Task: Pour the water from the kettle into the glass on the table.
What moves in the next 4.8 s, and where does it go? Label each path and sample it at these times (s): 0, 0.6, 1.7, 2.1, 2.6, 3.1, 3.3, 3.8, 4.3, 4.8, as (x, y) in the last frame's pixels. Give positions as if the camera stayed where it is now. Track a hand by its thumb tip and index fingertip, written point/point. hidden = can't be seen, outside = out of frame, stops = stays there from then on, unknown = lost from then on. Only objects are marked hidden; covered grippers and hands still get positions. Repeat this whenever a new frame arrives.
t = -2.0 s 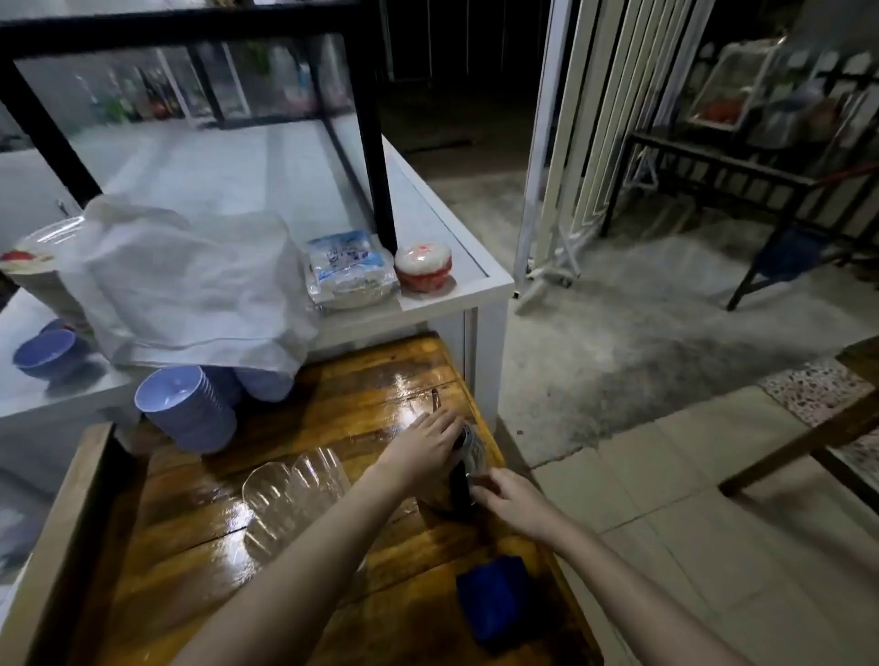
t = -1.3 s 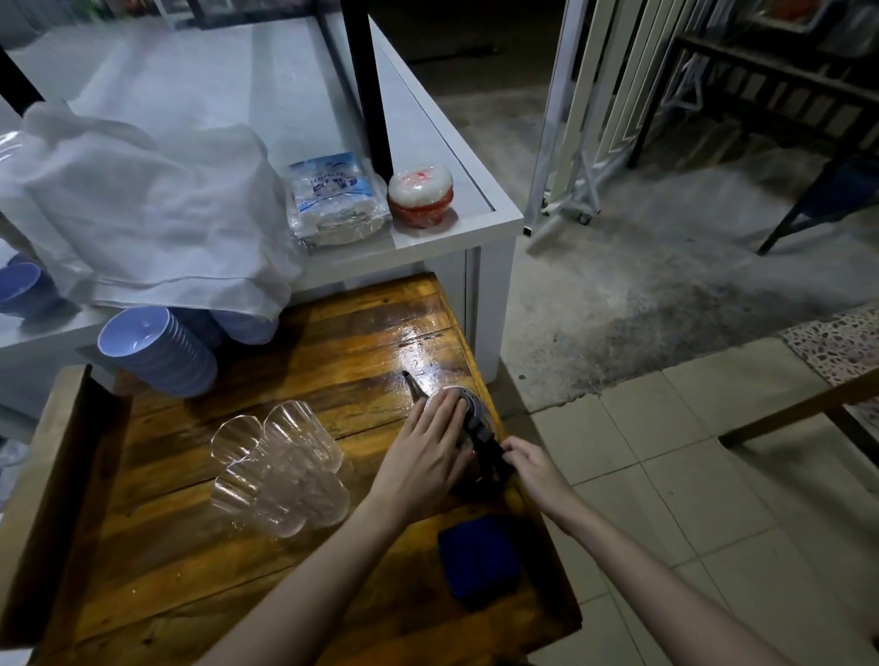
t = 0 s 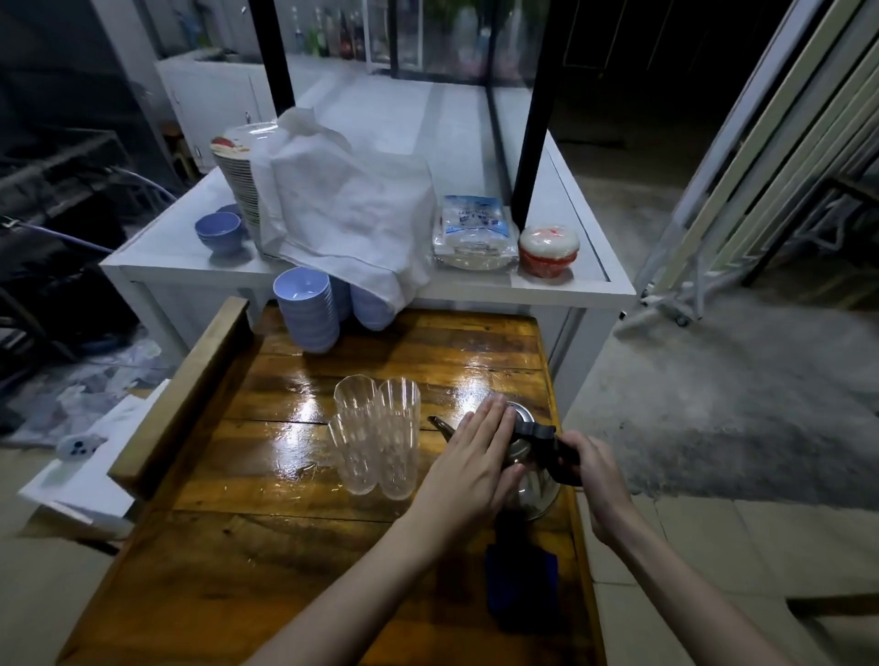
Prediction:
steel kettle with black handle: (522, 464) (505, 457) (513, 443) (517, 438) (516, 434) (521, 424) stops
left hand: (523, 464)/(511, 403) (494, 455)/(481, 399) (486, 440)/(470, 387) (488, 436)/(472, 383) (485, 434)/(470, 382) (489, 428)/(472, 377) stops
right hand: (560, 433)/(550, 453) (535, 414)/(525, 436) (525, 386)/(522, 414) (526, 379)/(524, 408) (526, 372)/(522, 401) (527, 364)/(535, 394) (527, 363)/(534, 393) (525, 363)/(531, 391) (523, 362)/(527, 392) (522, 362)/(524, 393)

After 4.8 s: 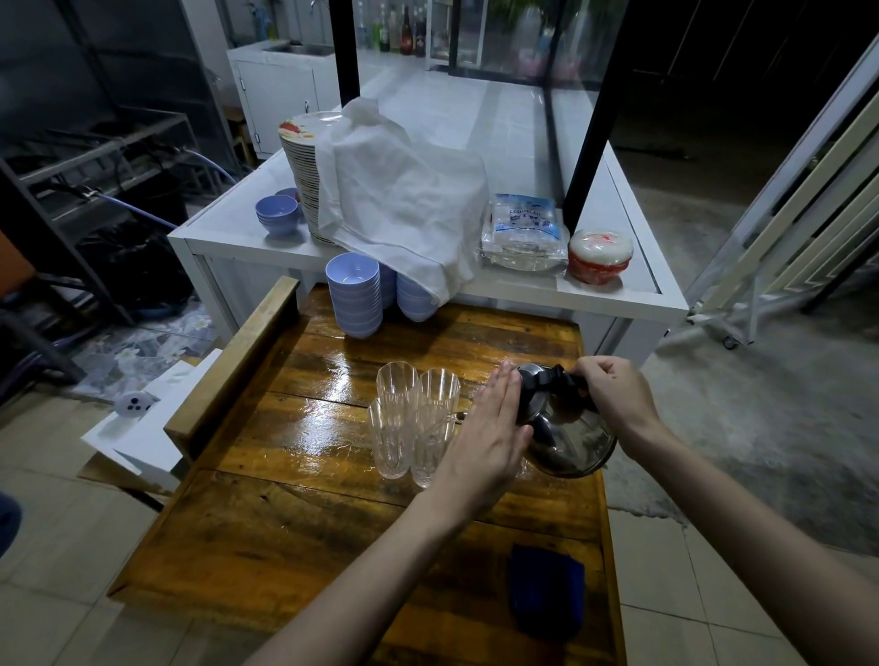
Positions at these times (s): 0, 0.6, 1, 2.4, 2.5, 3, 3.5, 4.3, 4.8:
steel kettle with black handle: (563, 424) (553, 432) (529, 418) (507, 404) stops
left hand: (529, 422)/(515, 369) (528, 418)/(524, 365) (504, 406)/(503, 351) (471, 398)/(465, 344) (472, 397)/(466, 342) (469, 395)/(460, 341) (468, 399)/(458, 345) (458, 402)/(451, 348) (459, 399)/(452, 345)
right hand: (571, 363)/(570, 394) (587, 380)/(579, 401) (568, 367)/(556, 388) (527, 340)/(523, 371) (527, 339)/(523, 369) (524, 336)/(529, 370) (522, 339)/(519, 373) (508, 334)/(501, 365) (510, 331)/(505, 363)

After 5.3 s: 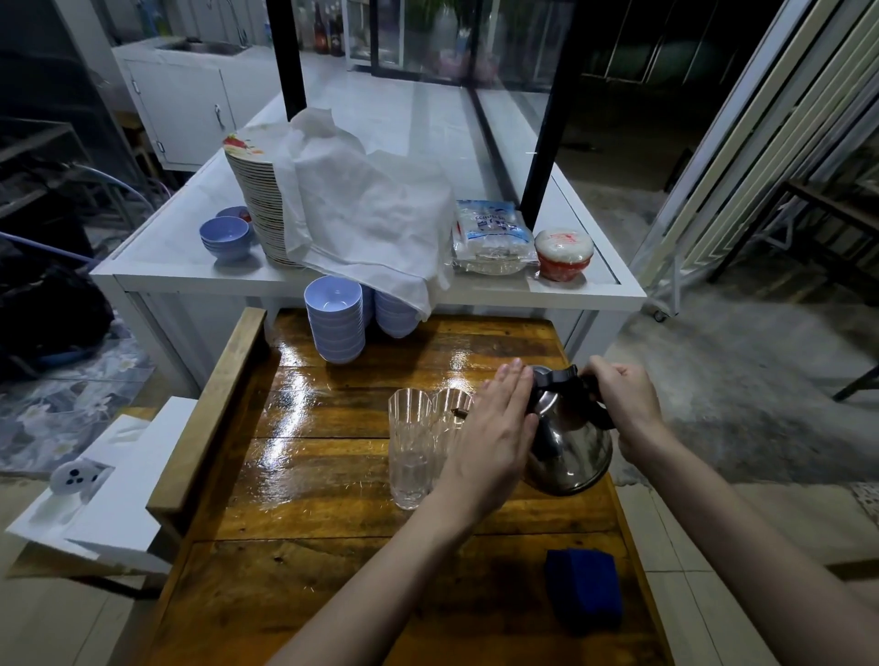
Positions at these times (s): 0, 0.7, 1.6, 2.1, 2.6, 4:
steel kettle with black handle: (563, 435) (575, 398) (563, 387) (559, 378) (556, 376) (560, 363)
left hand: (534, 409)/(529, 362) (541, 387)/(528, 342) (528, 389)/(508, 344) (524, 386)/(502, 339) (521, 386)/(498, 341) (526, 379)/(500, 331)
right hand: (582, 364)/(588, 391) (585, 338)/(588, 367) (560, 328)/(559, 356) (551, 317)/(549, 340) (544, 317)/(548, 344) (544, 301)/(546, 324)

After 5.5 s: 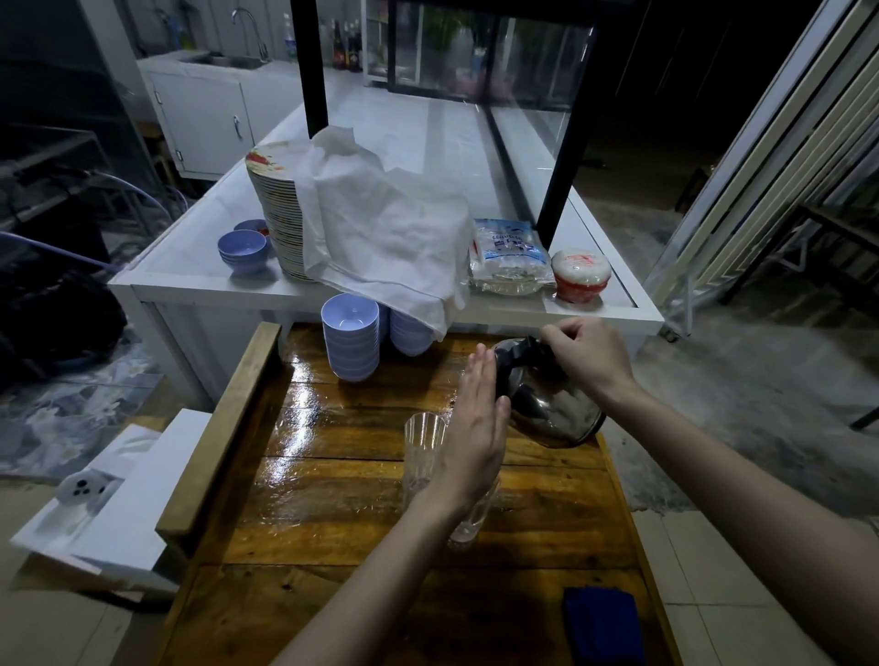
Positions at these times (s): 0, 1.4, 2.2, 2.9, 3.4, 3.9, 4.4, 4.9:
steel kettle with black handle: (547, 395) (517, 383) (508, 376) (504, 376) (500, 379) (505, 382) (552, 400) (587, 443)
left hand: (504, 395)/(490, 350) (485, 406)/(454, 361) (478, 406)/(445, 362) (475, 410)/(440, 365) (471, 412)/(436, 366) (476, 411)/(443, 364) (520, 393)/(506, 345) (589, 422)/(587, 384)
right hand: (542, 327)/(542, 356) (492, 323)/(503, 346) (478, 322)/(500, 344) (472, 325)/(493, 346) (467, 327)/(486, 352) (480, 325)/(497, 351) (559, 336)/(556, 362) (621, 414)/(614, 424)

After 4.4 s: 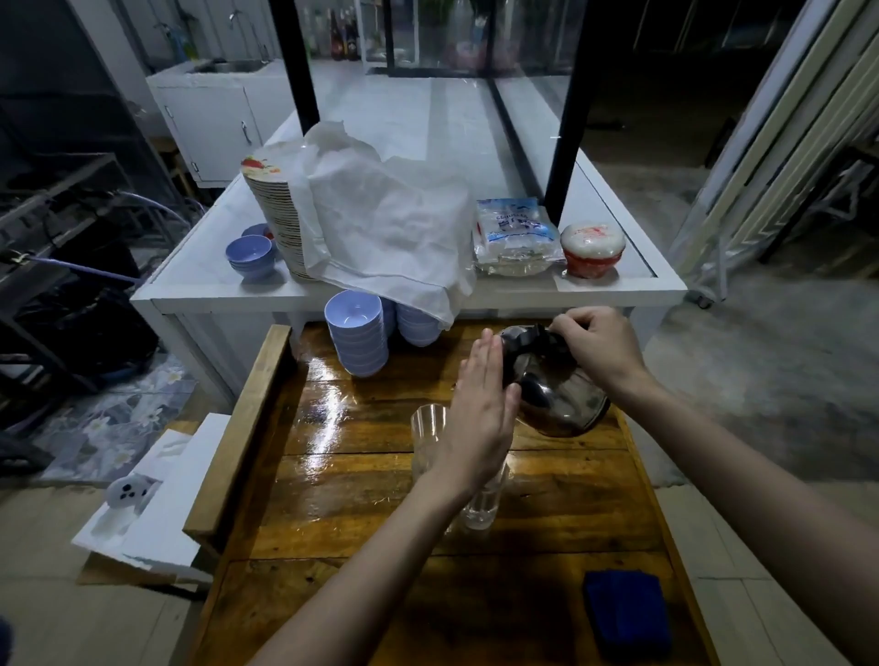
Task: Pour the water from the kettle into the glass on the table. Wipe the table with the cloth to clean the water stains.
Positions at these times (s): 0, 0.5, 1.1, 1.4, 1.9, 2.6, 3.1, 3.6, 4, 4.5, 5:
steel kettle with black handle: (552, 384) (596, 425) (591, 437) (577, 431) stops
folded blue cloth: (626, 612) (626, 612) (626, 612) (626, 612) (619, 612) (586, 626) (569, 570) (464, 641) (544, 604) (434, 612) (542, 629)
left hand: (514, 381)/(497, 332) (595, 404)/(592, 364) (607, 429)/(602, 390) (609, 444)/(608, 403) (480, 657)/(466, 605) (281, 637)/(246, 602) (287, 626)/(251, 588) (285, 628)/(249, 589) (281, 628)/(246, 590) (287, 626)/(253, 588) (277, 610)/(251, 574)
right hand: (553, 318)/(552, 346) (633, 392)/(624, 403) (633, 420)/(621, 423) (636, 440)/(644, 445) (590, 636)/(620, 579) (568, 621)/(615, 588) (549, 567)/(585, 529) (445, 651)/(459, 582) (525, 626)/(535, 564) (409, 628)/(429, 568) (522, 649)/(539, 578)

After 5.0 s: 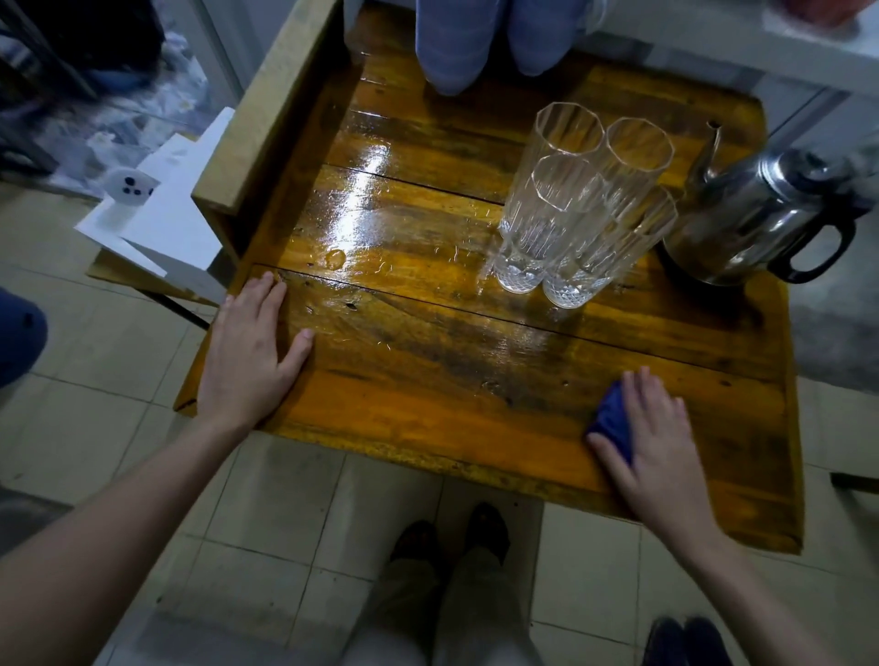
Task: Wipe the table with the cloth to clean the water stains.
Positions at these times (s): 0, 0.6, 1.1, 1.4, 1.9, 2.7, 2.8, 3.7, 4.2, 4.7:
folded blue cloth: (621, 422) (458, 392) (551, 384) (493, 376) (318, 316) (409, 299) (402, 267) (301, 253) (409, 202) (355, 194)
left hand: (310, 325)/(279, 282) (308, 325)/(280, 282) (307, 326)/(276, 282) (308, 324)/(277, 281) (294, 320)/(278, 282) (293, 305)/(276, 259) stops
right hand: (591, 433)/(628, 374) (435, 406)/(466, 346) (530, 402)/(548, 345) (476, 395)/(491, 335) (310, 341)/(333, 285) (398, 312)/(441, 277) (394, 286)/(437, 253) (307, 293)/(321, 244) (402, 217)/(448, 193) (354, 227)/(387, 188)

